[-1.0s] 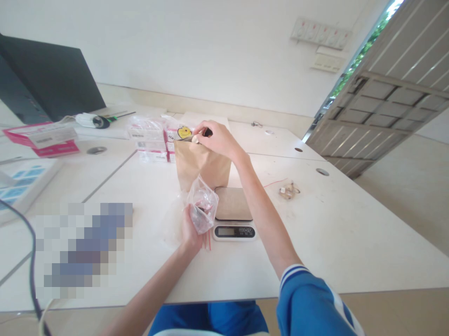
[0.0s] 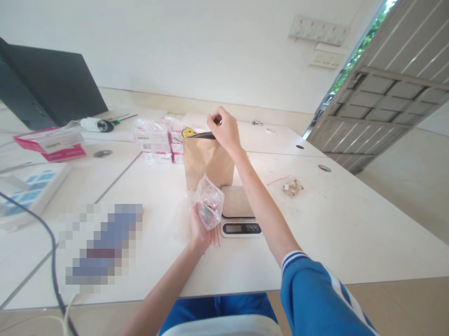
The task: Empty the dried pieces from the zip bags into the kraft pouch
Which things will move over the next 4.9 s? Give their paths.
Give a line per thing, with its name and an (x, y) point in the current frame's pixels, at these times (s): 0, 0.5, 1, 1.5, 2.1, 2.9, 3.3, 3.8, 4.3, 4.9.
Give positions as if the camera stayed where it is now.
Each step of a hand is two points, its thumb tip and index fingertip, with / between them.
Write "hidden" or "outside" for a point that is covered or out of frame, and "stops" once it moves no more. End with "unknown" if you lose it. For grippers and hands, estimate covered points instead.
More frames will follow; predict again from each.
clear zip bag with red seal: (209, 203) (209, 204) (211, 204) (210, 202) (204, 201) (208, 200) (211, 202) (230, 212) (214, 210) (190, 210)
dark dried piece: (208, 213) (207, 213) (209, 212) (206, 214) (217, 191) (220, 133) hidden hidden hidden hidden
left hand: (201, 202)/(207, 201) (201, 204)/(207, 200) (200, 199)/(208, 200) (194, 198)/(209, 193) (195, 199)/(204, 199) (197, 203)/(203, 202) (197, 200)/(207, 200) (213, 202)/(215, 203) (199, 191)/(198, 191) (202, 204)/(203, 192)
right hand: (209, 116)/(209, 122) (200, 123)/(206, 134) (210, 143)/(204, 150) (216, 218)/(212, 219) (218, 201)/(211, 193) (211, 129)/(208, 130) (216, 130)/(209, 136) (229, 189)/(231, 195) (246, 178)/(240, 177) (277, 190)/(280, 182)

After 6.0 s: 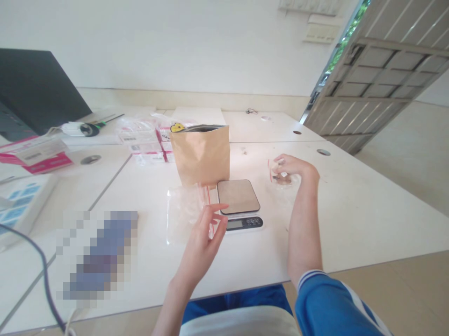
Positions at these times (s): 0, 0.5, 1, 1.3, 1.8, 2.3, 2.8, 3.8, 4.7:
clear zip bag with red seal: (281, 175) (231, 217) (213, 216) (210, 217) (213, 212) (220, 186) (205, 199) (197, 197) (196, 197)
handful of tan dried pieces: (282, 176) (230, 208) (215, 205) (210, 205) (216, 210) (218, 191) (202, 208) (200, 202) (203, 206)
left hand: (225, 217)/(227, 209) (213, 212)/(223, 223) (203, 199)/(212, 207) (197, 200)/(209, 214) (202, 205)/(207, 225) (186, 210)/(194, 231) (175, 211)/(196, 190) (180, 192)/(195, 188) (174, 197)/(175, 181)
right hand: (272, 175)/(272, 162) (227, 217)/(203, 196) (206, 225)/(223, 219) (202, 216)/(217, 227) (211, 202)/(225, 213) (227, 160)/(245, 170) (212, 176)/(225, 178) (206, 218)/(191, 201) (206, 218)/(190, 205)

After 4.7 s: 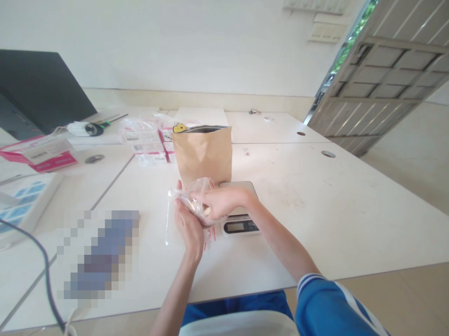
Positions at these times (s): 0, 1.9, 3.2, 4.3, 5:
clear zip bag with red seal: (197, 199) (196, 209) (192, 211) (195, 209) (188, 220)
handful of tan dried pieces: (204, 208) (229, 99) (207, 121) hidden hidden
left hand: (174, 198)/(176, 182) (179, 201)/(192, 197) (174, 205)/(183, 198) (176, 198)/(182, 209) (176, 195)/(153, 184)
right hand: (207, 221)/(191, 207) (226, 107)/(225, 89) (201, 133)/(197, 113) (209, 174)/(209, 173) (246, 208)/(243, 209)

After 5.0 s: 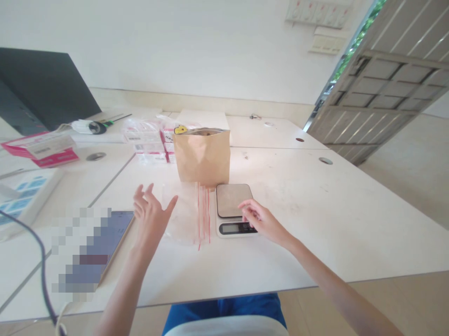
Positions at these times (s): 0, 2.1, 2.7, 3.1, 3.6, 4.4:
left hand: (174, 195)/(152, 182) (194, 219)/(191, 221) (211, 132)/(217, 131) (215, 132)/(210, 139) (216, 126)/(214, 124) (235, 178)/(246, 175)
right hand: (242, 210)/(239, 211) (290, 196)/(286, 189) stops

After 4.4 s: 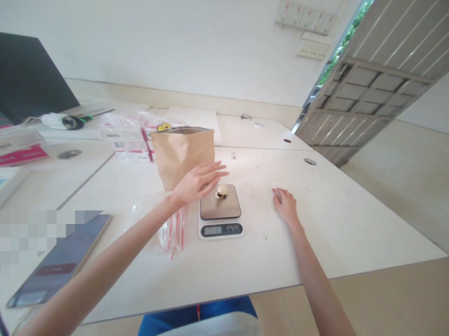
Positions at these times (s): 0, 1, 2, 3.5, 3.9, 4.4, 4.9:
left hand: (217, 180)/(228, 176) (193, 133)/(192, 138) (199, 162)/(199, 158) unknown

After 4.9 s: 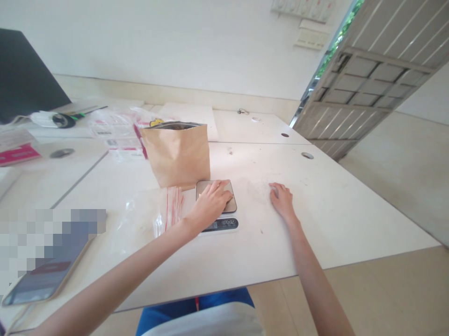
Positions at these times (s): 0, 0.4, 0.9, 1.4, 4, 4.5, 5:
clear zip bag with red seal: (149, 216) (149, 216) (150, 218) (150, 212) hidden (169, 207) (173, 210)
round cream dried piece: (216, 186) (216, 186) (216, 186) (216, 186) (216, 186) (214, 187) (226, 175)
pale dried wedge pieces: (206, 200) (206, 200) (206, 200) (206, 200) (207, 193) (176, 212) (180, 220)
brown dried wedge pieces: (225, 196) (223, 199) (223, 199) (223, 199) hidden (176, 201) (182, 209)
left hand: (224, 198)/(228, 199) (175, 209)/(181, 197) (168, 218)/(169, 202) (155, 224)/(160, 200) unknown
right hand: (272, 191)/(268, 185) (272, 191)/(268, 185) (273, 191)/(266, 185) (157, 217)/(160, 212) (216, 188)/(214, 188) (213, 182)/(210, 178) (228, 172)/(230, 168)

